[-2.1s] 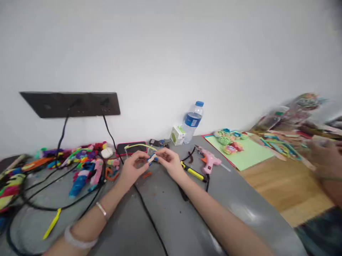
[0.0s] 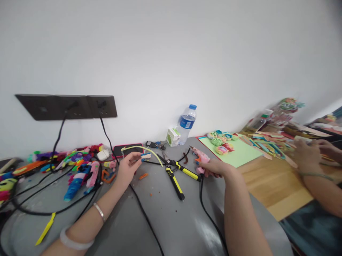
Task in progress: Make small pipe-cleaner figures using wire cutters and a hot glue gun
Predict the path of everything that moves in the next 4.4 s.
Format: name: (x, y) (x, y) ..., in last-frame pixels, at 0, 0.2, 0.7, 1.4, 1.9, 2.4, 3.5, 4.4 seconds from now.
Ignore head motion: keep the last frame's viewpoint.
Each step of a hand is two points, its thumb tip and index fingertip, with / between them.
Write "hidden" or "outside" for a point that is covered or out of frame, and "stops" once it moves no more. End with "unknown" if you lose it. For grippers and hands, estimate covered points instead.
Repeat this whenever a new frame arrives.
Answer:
pink hot glue gun: (203, 159) (203, 157) (217, 127) (178, 146) (165, 153) (165, 153) (167, 151) (170, 150)
right hand: (197, 165)/(205, 171) (199, 162)/(205, 166) (215, 138)/(217, 144) (179, 152)/(172, 161) (167, 161)/(166, 169) (166, 162)/(166, 169) (169, 160)/(171, 169) (171, 157)/(172, 166)

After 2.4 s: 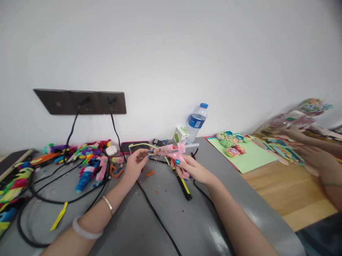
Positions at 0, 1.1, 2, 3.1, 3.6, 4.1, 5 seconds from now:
pink hot glue gun: (175, 151) (177, 150) (180, 149) (213, 157) stops
small blue and cream craft piece: (152, 154) (152, 153) (152, 152) (152, 152) (148, 149) (150, 151) (158, 161)
small orange craft piece: (151, 173) (151, 173) (151, 173) (151, 173) (151, 173) (149, 176) (164, 156)
left hand: (149, 156)/(149, 153) (149, 156)/(147, 152) (148, 156)/(147, 153) (148, 155)/(147, 151) (145, 154)/(144, 150) (145, 154)/(145, 151) (152, 161)/(155, 158)
right hand: (174, 160)/(173, 167) (177, 158)/(179, 168) (179, 156)/(180, 165) (210, 153)/(211, 165) (198, 151)/(200, 164) (155, 175)/(152, 178) (165, 157)/(165, 158)

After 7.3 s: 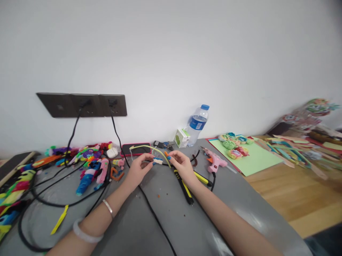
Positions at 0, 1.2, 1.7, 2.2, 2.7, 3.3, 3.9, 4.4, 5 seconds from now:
small orange craft piece: (167, 154) (161, 164) (160, 164) (160, 165) (160, 164) hidden hidden hidden (159, 164)
right hand: (168, 157)/(169, 157) (164, 163)/(165, 164) (164, 163)/(164, 165) (164, 164)/(164, 167) (163, 164)/(164, 168) (165, 164)/(165, 166) (165, 164)/(166, 165) (164, 165)/(165, 165) (165, 165)/(163, 160)

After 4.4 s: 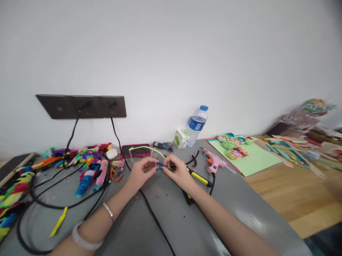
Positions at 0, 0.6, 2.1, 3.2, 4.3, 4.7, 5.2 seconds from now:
small blue and cream craft piece: (159, 165) (158, 162) (157, 159) (159, 164) (156, 161) (151, 157) (150, 157)
left hand: (156, 168)/(158, 163) (155, 165)/(155, 158) (153, 163)/(153, 156) (155, 168)/(156, 165) (152, 164)/(153, 162) (147, 159)/(146, 156) (148, 159)/(147, 156)
right hand: (164, 166)/(164, 166) (164, 166)/(162, 160) (163, 167)/(161, 158) (165, 167)/(163, 165) (161, 164)/(159, 160) (151, 158)/(154, 155) (151, 158)/(155, 157)

